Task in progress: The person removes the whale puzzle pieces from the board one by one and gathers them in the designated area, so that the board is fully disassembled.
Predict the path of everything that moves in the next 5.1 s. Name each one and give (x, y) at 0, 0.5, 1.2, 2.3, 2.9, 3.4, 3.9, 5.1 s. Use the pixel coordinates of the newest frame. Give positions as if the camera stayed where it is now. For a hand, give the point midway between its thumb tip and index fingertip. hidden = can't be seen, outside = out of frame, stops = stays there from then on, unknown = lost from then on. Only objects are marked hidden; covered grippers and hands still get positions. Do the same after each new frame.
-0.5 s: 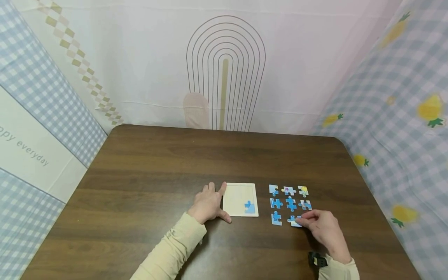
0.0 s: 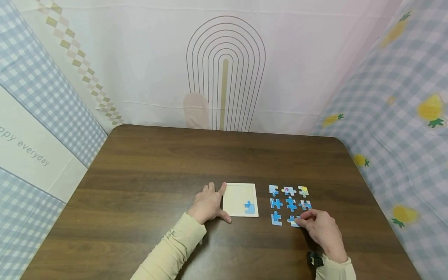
blue corner puzzle piece: (250, 208) (250, 208) (250, 208) (250, 208) (250, 207) (250, 207) (251, 207) (287, 205)
right hand: (299, 220) (299, 220) (299, 221) (268, 205) (252, 209) (253, 210) (253, 210) (290, 203)

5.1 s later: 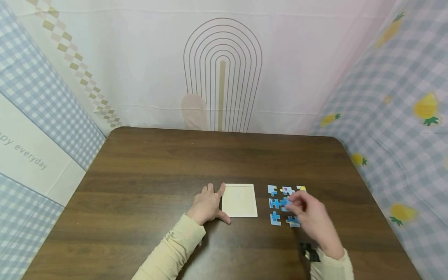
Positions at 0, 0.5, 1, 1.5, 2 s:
blue corner puzzle piece: (286, 205) (316, 220) (312, 221) stops
right hand: (288, 203) (319, 217) (315, 218) stops

